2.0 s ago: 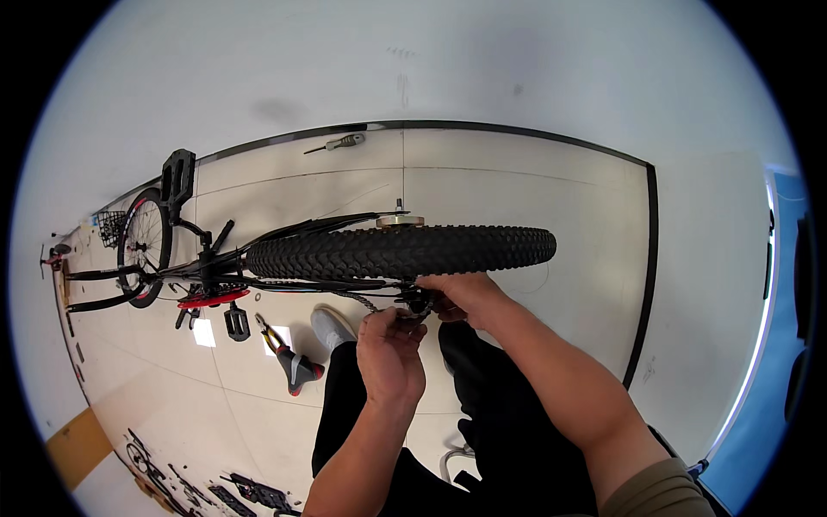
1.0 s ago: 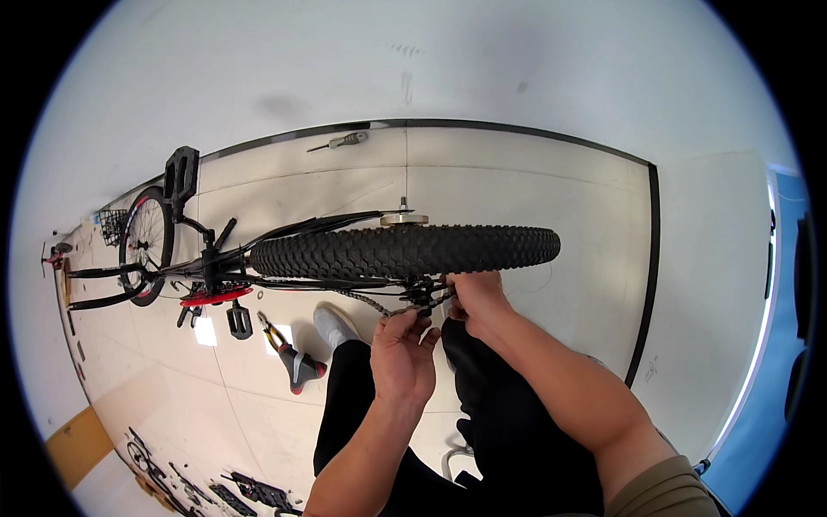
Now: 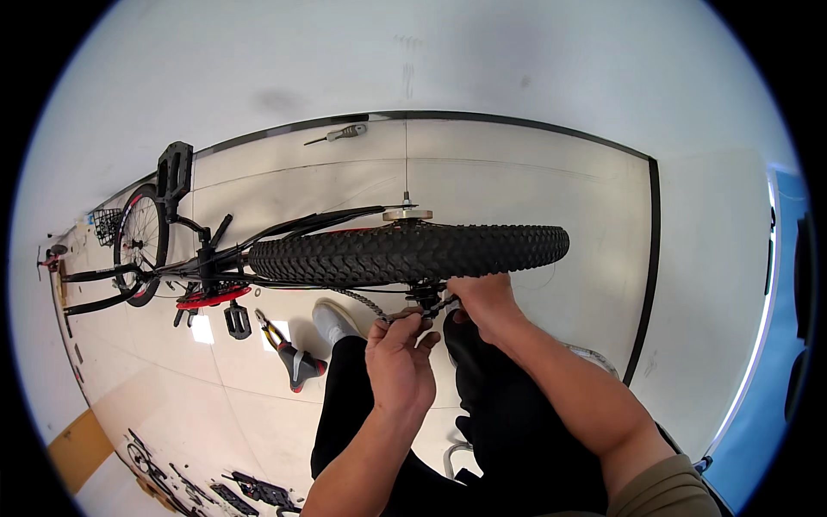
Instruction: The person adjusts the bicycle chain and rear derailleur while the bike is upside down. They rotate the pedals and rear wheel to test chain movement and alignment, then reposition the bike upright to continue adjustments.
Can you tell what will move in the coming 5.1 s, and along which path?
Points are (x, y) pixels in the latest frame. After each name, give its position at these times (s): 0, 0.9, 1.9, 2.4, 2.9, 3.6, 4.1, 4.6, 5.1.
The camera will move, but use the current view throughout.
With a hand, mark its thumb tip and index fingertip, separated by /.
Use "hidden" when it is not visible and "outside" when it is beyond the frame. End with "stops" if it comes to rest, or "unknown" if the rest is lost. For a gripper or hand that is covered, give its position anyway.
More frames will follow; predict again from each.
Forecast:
bicycle chain: (375, 308) (372, 309) (381, 310) (378, 308) (377, 308) (365, 311) (364, 310) (345, 294) (328, 280)
black rear derailleur: (425, 306) (425, 309) (427, 310) (425, 308) (427, 306) (428, 312) (429, 313) (436, 293) (442, 277)
left hand: (413, 317)/(400, 316) (409, 315)/(400, 311) (423, 315)/(415, 316) (413, 308)/(408, 310) (414, 311)/(410, 312) (387, 313)/(385, 313) (391, 314)/(389, 316) (416, 303)/(405, 299) (436, 280)/(453, 273)
right hand: (445, 283)/(454, 296) (457, 286)/(458, 291) (460, 295)/(452, 276) (452, 279)/(457, 272) (456, 252)/(450, 259) (464, 249)/(454, 256) (462, 270)/(456, 272) (473, 259)/(468, 268) (480, 261)/(463, 262)

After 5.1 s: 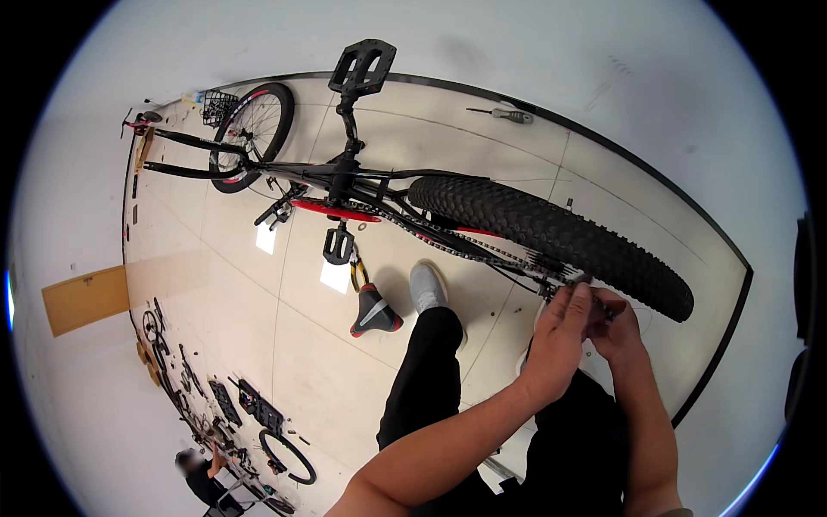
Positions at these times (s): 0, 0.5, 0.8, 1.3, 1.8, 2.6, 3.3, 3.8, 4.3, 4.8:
bicycle chain: (485, 247) (502, 277) (496, 261) (462, 253) (408, 228) (348, 203) (351, 205) (358, 204) (355, 203) (362, 204)
black rear derailleur: (575, 292) (572, 307) (573, 304) (578, 317) (536, 293) (527, 262) (502, 263) (501, 262) (492, 265) (479, 270)
left hand: (588, 294)/(602, 294) (616, 353)/(638, 322) (624, 351)/(641, 312) (600, 342)/(610, 314) (596, 330)/(596, 306) (556, 252)/(562, 246) (511, 241)/(517, 237) (502, 240)/(515, 241) (491, 240)/(509, 242) (478, 241)/(500, 241)
right hand: (601, 292)/(587, 286) (593, 303)/(584, 299) (610, 295)/(595, 288) (630, 313)/(607, 322) (417, 250)/(423, 226) (311, 189)/(326, 191) (296, 197)/(305, 189) (298, 201)/(308, 193) (292, 195)/(301, 193) (295, 193)/(304, 194)

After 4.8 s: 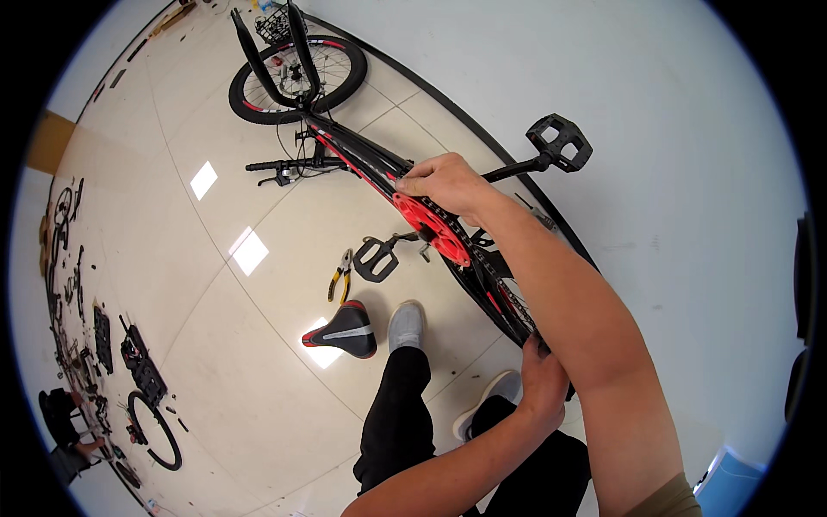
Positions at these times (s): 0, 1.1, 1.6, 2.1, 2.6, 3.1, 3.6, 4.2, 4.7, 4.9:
bicycle chain: (465, 243) (439, 213) (446, 217) (478, 260) (472, 255) (446, 217) (447, 222) (469, 222) (502, 233) (484, 232)
black rear derailleur: (541, 346) (543, 336) (538, 333) (526, 318) (504, 305) (515, 300) (519, 303) (532, 298) (541, 306) (522, 300)
left hand: (571, 330)/(554, 329) (565, 328)/(553, 319) (562, 325)/(545, 316) (551, 308)/(527, 301) (536, 298)/(515, 287) (533, 291)/(537, 283) (534, 303)/(535, 298) (543, 297)/(538, 297) (563, 295)/(539, 284) (543, 285)/(518, 281)
right hand: (399, 185)/(400, 191) (426, 237)/(439, 226) (437, 224)/(443, 227) (418, 211)/(430, 213) (401, 200)/(417, 196) (437, 238)/(456, 235) (439, 233)/(456, 235) (455, 180)/(458, 190) (437, 171)/(446, 182) (417, 166)/(424, 176)

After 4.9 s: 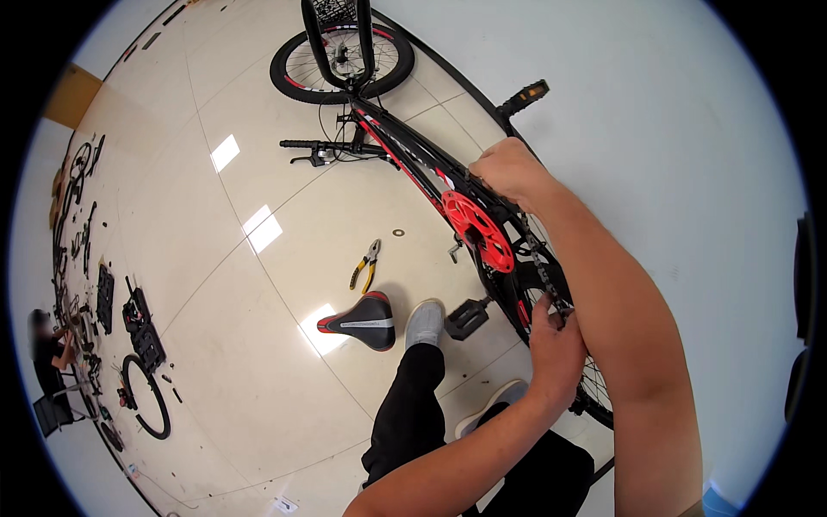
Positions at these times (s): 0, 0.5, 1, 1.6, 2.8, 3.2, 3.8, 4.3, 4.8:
bicycle chain: (531, 243) (524, 245) (523, 241) (526, 246) (526, 257) (526, 258) (486, 205) (497, 215) (493, 216)
black rear derailleur: (560, 314) (548, 303) (558, 317) (557, 317) (565, 322) (568, 327) (561, 338) (550, 343) (548, 343)
left hand: (584, 303)/(556, 295) (571, 301)/(555, 290) (580, 307)/(557, 297) (575, 307)/(553, 302) (577, 310)/(557, 308) (582, 315)/(563, 311) (589, 328)/(563, 323) (581, 342)/(567, 328) (582, 341)/(568, 332)
right hand: (475, 167)/(481, 178) (453, 178)/(464, 178) (450, 171)/(458, 177) (449, 176)/(452, 179) (461, 173)/(461, 180) (468, 181)/(467, 187) (488, 196)/(490, 198) (504, 219)/(499, 219) (502, 218)/(496, 218)

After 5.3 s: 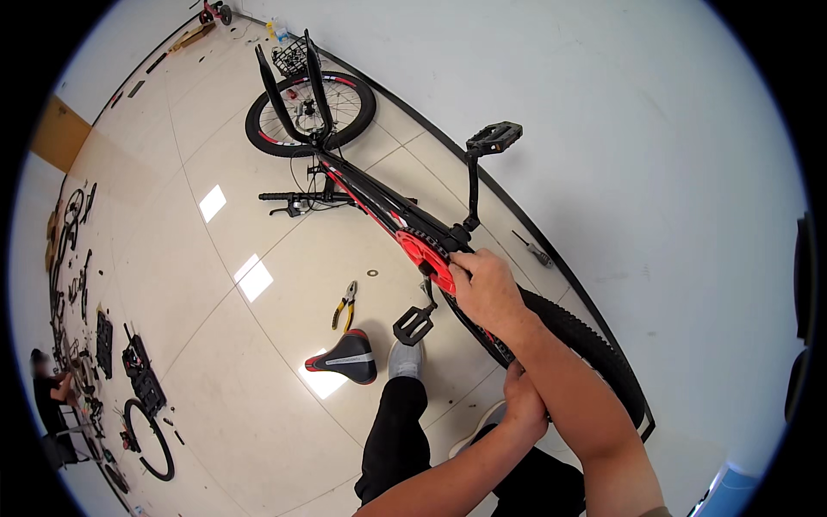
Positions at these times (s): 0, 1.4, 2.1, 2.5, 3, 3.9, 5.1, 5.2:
bicycle chain: (447, 257) (457, 262) (442, 266) (452, 312) (448, 325) (427, 308) (436, 323) (433, 318)
black rear derailleur: hidden (508, 351) (538, 387) (557, 411) stops
red crankset with black pedals: (428, 264) (427, 264) (428, 262) (422, 262) (429, 265) (428, 264) (412, 265) (409, 262)
bicycle rear wheel with knobby tire: (584, 346) (584, 346) (584, 346) (584, 346) (584, 346) (591, 372) (581, 375) (577, 372)
left hand: (544, 358)/(542, 354) (518, 341)/(508, 335) (379, 223)/(394, 233) (372, 225)/(401, 244) (387, 239)/(411, 245) (398, 251)/(412, 260) (376, 227)/(374, 220) (376, 232)/(368, 218)
right hand: (455, 266)/(452, 262) (462, 284)/(466, 277) (451, 287)/(454, 276) (435, 447)/(438, 416) (441, 448)/(439, 420) (434, 460)/(432, 439) (442, 424)/(443, 397) (442, 423)/(442, 397)

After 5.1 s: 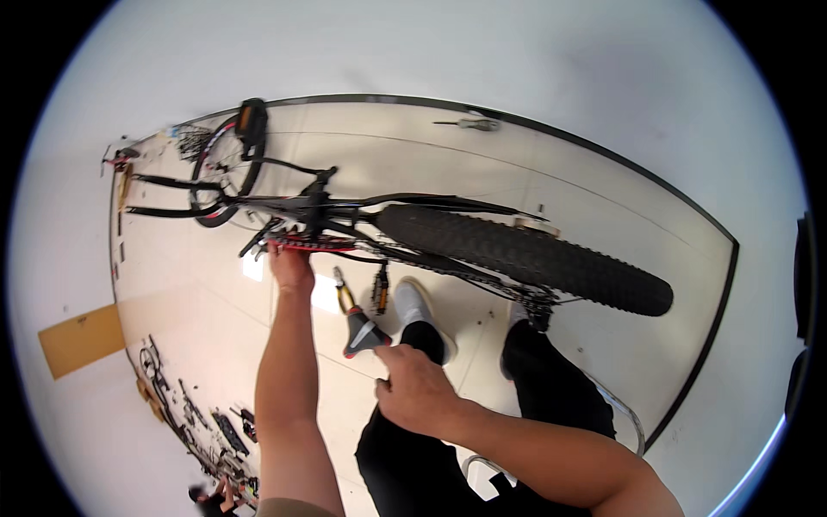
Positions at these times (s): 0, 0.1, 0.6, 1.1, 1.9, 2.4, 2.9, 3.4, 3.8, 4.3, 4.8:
bicycle chain: (401, 261) (396, 259) (367, 245) (351, 242) (344, 241) (353, 243) (354, 242) (338, 239) (316, 234) (303, 216) (307, 236)
red crankset with black pedals: (311, 244) (310, 243) (302, 241) (300, 241) (303, 248) (305, 248) (302, 246) (290, 246) stops
bicycle rear wheel with knobby tire: (532, 255) (527, 252) (524, 248) (519, 246) (520, 250) (518, 250) (506, 250) (495, 249) stops
left hand: (286, 229)/(283, 224) (291, 231)/(281, 225) (285, 235)/(273, 223) (282, 238)/(281, 219) (287, 242)/(284, 226) (277, 241)/(283, 227) (276, 241)/(282, 224) (276, 239)/(282, 220) (275, 235)/(283, 223) (277, 233)/(285, 222) (275, 248)/(279, 224)
right hand: (383, 379)/(381, 350) (381, 379)/(380, 350) (381, 380)/(380, 349) (386, 381)/(385, 352) (389, 389)/(384, 361) (405, 332)/(405, 308) (376, 262)/(371, 235) (363, 249)/(368, 244) (324, 246)/(327, 238) (313, 221)/(315, 214) (331, 239)/(338, 232)

